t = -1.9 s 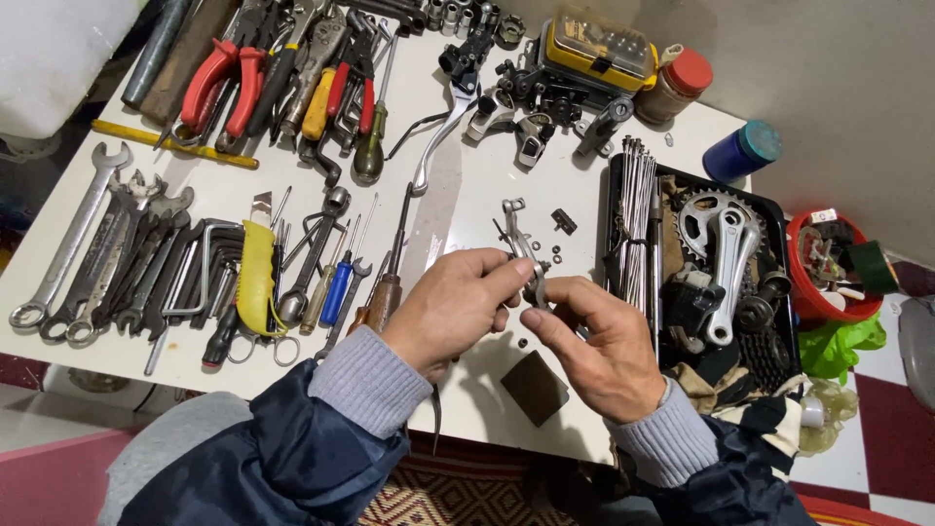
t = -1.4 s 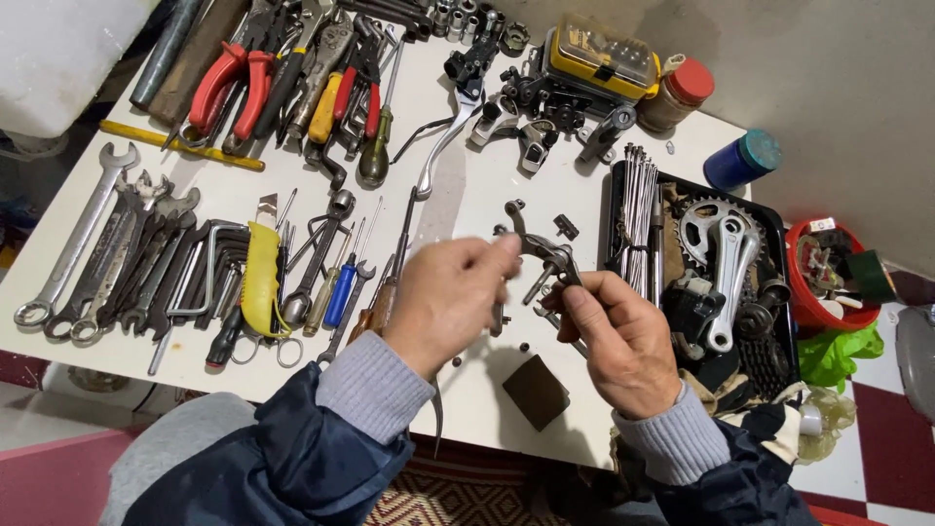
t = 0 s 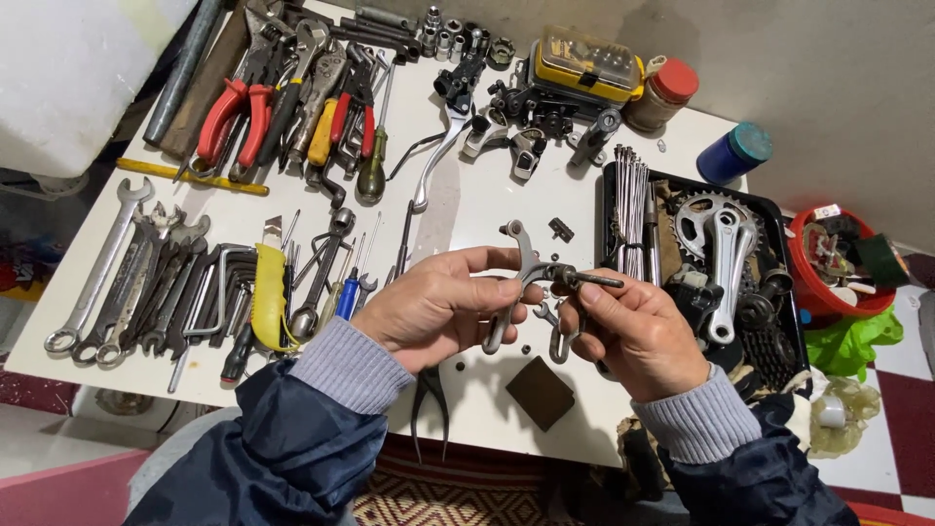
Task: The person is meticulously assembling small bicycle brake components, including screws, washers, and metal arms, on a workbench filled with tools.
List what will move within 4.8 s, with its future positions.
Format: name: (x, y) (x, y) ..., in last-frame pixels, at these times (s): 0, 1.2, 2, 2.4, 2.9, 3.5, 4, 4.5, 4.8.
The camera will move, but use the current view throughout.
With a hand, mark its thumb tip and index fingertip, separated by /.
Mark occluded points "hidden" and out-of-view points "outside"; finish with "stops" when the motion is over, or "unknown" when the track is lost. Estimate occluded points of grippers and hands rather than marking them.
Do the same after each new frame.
left hand: (512, 282)/(521, 262) (541, 312)/(554, 270) (510, 294)/(518, 282) (510, 289)/(521, 285) (529, 279)/(537, 297) (519, 273)/(530, 287) (514, 261)/(547, 269) (527, 291)/(551, 256) (539, 303)/(554, 259)
right hand: (590, 285)/(567, 285) (602, 285)/(584, 278) (604, 293)/(575, 290) (612, 313)/(578, 297) (589, 318)/(582, 282) (593, 303)/(590, 262) (596, 301)/(595, 274) (602, 295)/(594, 269) (602, 293)/(595, 267)

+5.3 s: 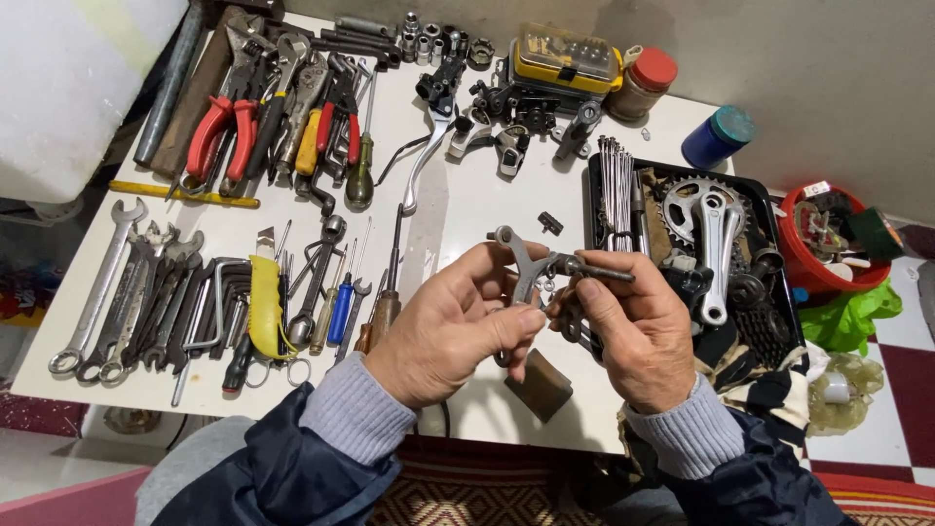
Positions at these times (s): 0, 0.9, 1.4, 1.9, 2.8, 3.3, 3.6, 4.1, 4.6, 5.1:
silver metal bicycle brake caliper: (544, 267) (549, 269) (539, 293) (544, 313) (537, 287) (528, 247) (534, 247) (533, 245) (525, 247) (515, 257)
left hand: (541, 313)/(545, 256) (541, 325)/(550, 256) (538, 341)/(546, 264) (542, 359)/(559, 273) (521, 323)/(540, 314) (521, 300)/(523, 235) (517, 294)/(523, 245) (504, 279)/(531, 281) (504, 271)/(538, 258) (509, 275)/(547, 258)
right hand: (587, 283)/(581, 254) (586, 293)/(584, 259) (567, 331)/(551, 261) (563, 336)/(553, 270) (549, 342)/(549, 277) (503, 347)/(567, 252) (526, 336)/(570, 254) (515, 330)/(586, 234) (523, 341)/(558, 252) (525, 345)/(552, 257)

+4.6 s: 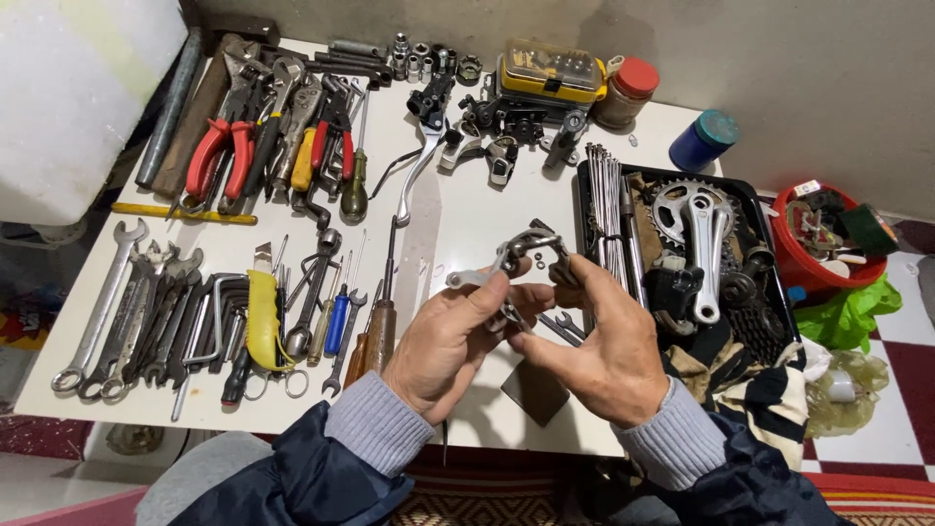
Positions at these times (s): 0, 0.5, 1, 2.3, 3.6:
silver metal bicycle brake caliper: (517, 254) (508, 264) (513, 277) (543, 277) (483, 270)
left hand: (496, 277)/(531, 265) (500, 280)/(540, 264) (460, 259)/(542, 271) (499, 277)/(491, 255) (489, 275)/(477, 280)
right hand: (519, 345)/(550, 258) (521, 349)/(544, 263) (526, 367)/(533, 262) (550, 316)/(544, 302) (526, 344)/(528, 325)

